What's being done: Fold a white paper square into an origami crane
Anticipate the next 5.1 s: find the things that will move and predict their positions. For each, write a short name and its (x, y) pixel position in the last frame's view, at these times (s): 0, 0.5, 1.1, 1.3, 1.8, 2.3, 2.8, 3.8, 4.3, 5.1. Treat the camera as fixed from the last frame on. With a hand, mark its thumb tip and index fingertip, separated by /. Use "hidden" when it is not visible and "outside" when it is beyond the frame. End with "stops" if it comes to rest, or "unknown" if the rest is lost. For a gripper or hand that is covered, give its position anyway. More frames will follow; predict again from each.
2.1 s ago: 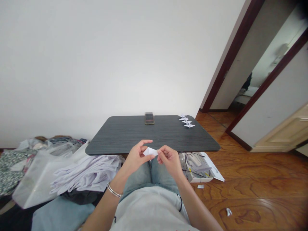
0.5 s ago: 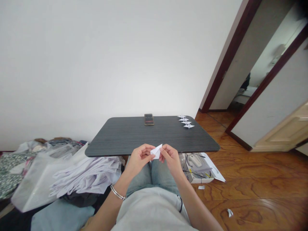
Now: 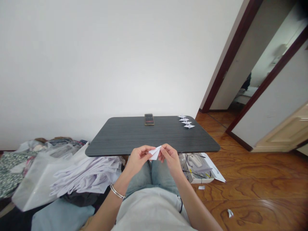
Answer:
left hand: (154, 154)/(156, 150) (152, 150)/(152, 151) (152, 148)/(152, 151) (152, 147)/(152, 150) (151, 147)/(150, 145) (150, 148)/(151, 144) (150, 146)/(149, 149) (152, 149)/(153, 147) (151, 149)/(154, 150) (152, 152)/(154, 149)
right hand: (160, 147)/(160, 153) (157, 151)/(159, 148) (158, 153)/(156, 146) (160, 151)/(157, 148) (158, 152)/(157, 145) (159, 151)/(159, 148) (157, 152)/(159, 144) (158, 150)/(159, 152) (157, 151)/(155, 151) (158, 152)/(155, 153)

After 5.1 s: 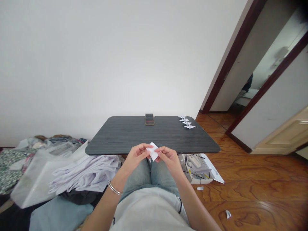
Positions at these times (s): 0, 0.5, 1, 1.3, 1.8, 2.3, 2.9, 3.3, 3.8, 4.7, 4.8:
left hand: (152, 151)/(154, 148) (150, 149)/(153, 145) (150, 150)/(153, 146) (150, 149)/(153, 145) (150, 149)/(153, 145) (150, 149)/(153, 145) (152, 151)/(155, 146) (154, 156)/(153, 147) (156, 159)/(154, 147) (151, 150)/(154, 143) (151, 150)/(155, 143)
right hand: (157, 152)/(155, 153) (158, 154)/(154, 151) (159, 153)/(155, 151) (158, 153)/(155, 150) (158, 154)/(155, 150) (161, 151)/(156, 150) (158, 152)/(156, 150) (158, 152)/(156, 150) (160, 150)/(158, 150) (159, 152)/(155, 147) (159, 151)/(156, 146)

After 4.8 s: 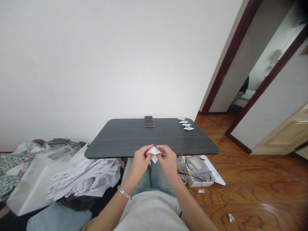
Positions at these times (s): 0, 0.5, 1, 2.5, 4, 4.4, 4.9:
left hand: (151, 153)/(155, 145) (151, 150)/(155, 147) (150, 152)/(151, 151) (149, 146)/(150, 148) (148, 146)/(147, 151) (149, 147)/(151, 148) (153, 154)/(154, 142)
right hand: (159, 154)/(155, 148) (159, 151)/(156, 148) (157, 152)/(153, 150) (156, 148)/(153, 148) (150, 155)/(151, 145) (152, 152)/(153, 145) (156, 149)/(154, 145)

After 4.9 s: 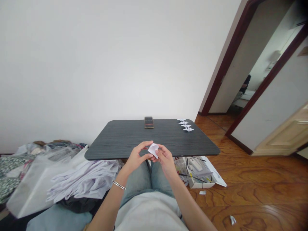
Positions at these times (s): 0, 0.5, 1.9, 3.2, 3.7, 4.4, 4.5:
left hand: (152, 154)/(154, 143) (153, 152)/(154, 144) (152, 150)/(153, 146) (150, 148)/(151, 143) (151, 147)/(151, 143) (152, 149)/(152, 143) (153, 150)/(152, 144)

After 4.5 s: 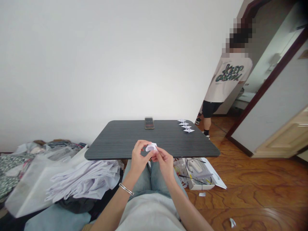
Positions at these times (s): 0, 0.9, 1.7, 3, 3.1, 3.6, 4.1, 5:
partly folded white origami paper: (152, 148) (154, 147) (155, 147) (157, 145) (157, 145) (157, 146) (154, 149) (153, 148)

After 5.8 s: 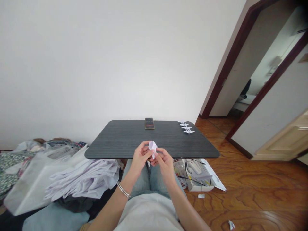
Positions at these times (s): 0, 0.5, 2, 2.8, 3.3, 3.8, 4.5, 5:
partly folded white origami paper: (153, 148) (153, 149) (156, 152) (156, 154) (156, 152) (158, 149) (162, 151) (163, 153)
left hand: (155, 150)/(153, 144) (154, 150)/(154, 144) (156, 155)/(158, 151) (157, 156)/(159, 151) (154, 154)/(157, 148) (156, 152)/(155, 144) (158, 153)/(160, 148) (159, 154)/(161, 152)
right hand: (155, 152)/(155, 150) (155, 153)/(155, 152) (160, 149)/(158, 150) (160, 149)/(160, 152) (161, 149)/(159, 149) (161, 149)/(160, 149) (162, 151)/(161, 151) (163, 152)/(162, 153)

